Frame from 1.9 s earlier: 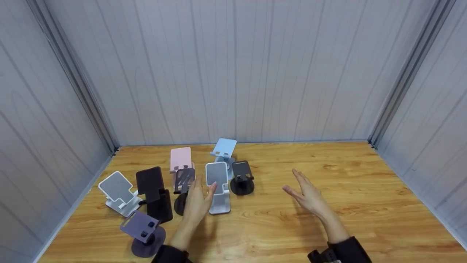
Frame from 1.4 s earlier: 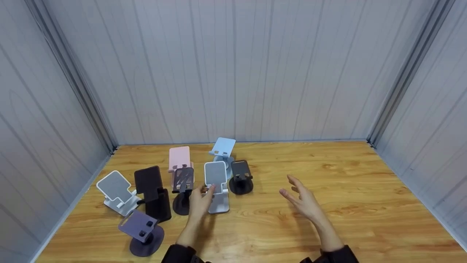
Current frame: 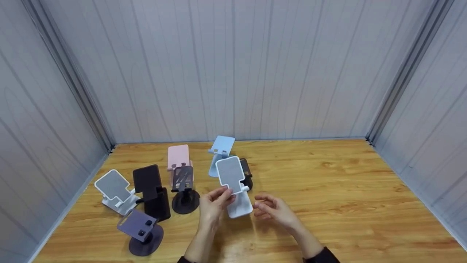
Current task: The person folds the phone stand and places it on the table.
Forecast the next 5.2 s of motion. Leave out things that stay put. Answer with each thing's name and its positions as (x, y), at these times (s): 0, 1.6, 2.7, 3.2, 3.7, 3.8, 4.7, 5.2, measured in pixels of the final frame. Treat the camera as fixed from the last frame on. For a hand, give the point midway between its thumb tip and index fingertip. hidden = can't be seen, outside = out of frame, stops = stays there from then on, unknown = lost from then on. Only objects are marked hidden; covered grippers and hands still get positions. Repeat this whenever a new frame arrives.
white folding phone stand with gray pad: (234, 186) (249, 188) (254, 198) (254, 199) (251, 198) (250, 197) (248, 197) (247, 201)
left hand: (230, 188) (228, 178) (241, 188) (239, 187) (234, 184) stops

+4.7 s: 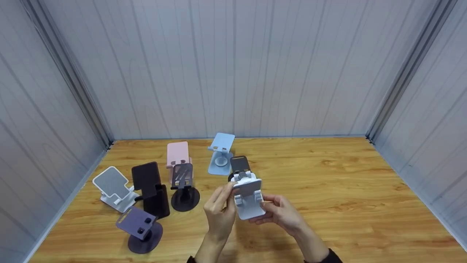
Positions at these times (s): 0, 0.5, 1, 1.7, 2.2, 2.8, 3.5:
white folding phone stand with gray pad: (248, 196) (247, 199) (250, 194) (255, 192) (261, 185) stops
left hand: (233, 185) (233, 186) (239, 190) (246, 192) (239, 180) (247, 186) (246, 188)
right hand: (252, 200) (250, 205) (259, 190) (258, 190) (263, 189) stops

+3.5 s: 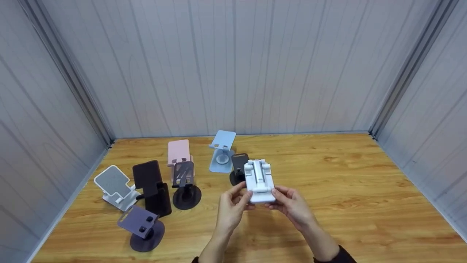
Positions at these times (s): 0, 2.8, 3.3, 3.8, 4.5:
white folding phone stand with gray pad: (259, 182) hidden (364, 188) stops
black phone stand with round base: (239, 169) (246, 174) (253, 176) (254, 177) (263, 184)
left hand: (247, 186) (239, 174) (244, 177) (243, 178) (253, 185)

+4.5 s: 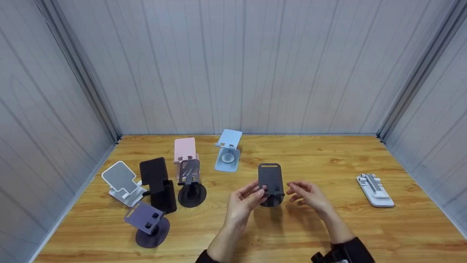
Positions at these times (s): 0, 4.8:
black phone stand with round base: (271, 184) (267, 203)
left hand: (259, 185) (257, 202)

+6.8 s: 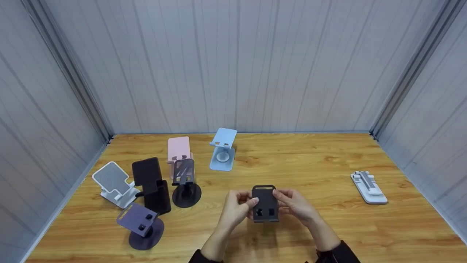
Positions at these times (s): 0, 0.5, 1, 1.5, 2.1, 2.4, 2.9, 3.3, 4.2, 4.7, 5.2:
black phone stand with round base: (265, 203) (268, 201) (271, 195) (271, 196) (269, 197) (268, 198) (268, 198) (268, 198) (255, 187) (254, 189) (258, 187)
left hand: (255, 202) (259, 198) (254, 183) (259, 188) (256, 190) (256, 190) (258, 192) (258, 193) (245, 184) stops
right hand: (265, 192) (269, 189) (273, 185) (272, 186) (274, 185) (275, 185) (274, 185) (274, 186) (267, 192) (260, 199) (263, 199)

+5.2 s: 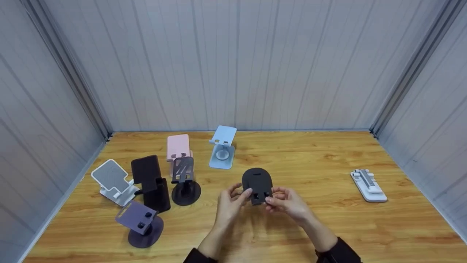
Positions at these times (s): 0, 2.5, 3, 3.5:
black phone stand with round base: (258, 186) (333, 183) (334, 181) (335, 179)
purple phone stand with round base: (141, 224) (150, 224) (179, 220) (215, 217)
left hand: (243, 185) (131, 203) (163, 198) (204, 193)
right hand: (262, 197) (344, 187) unknown

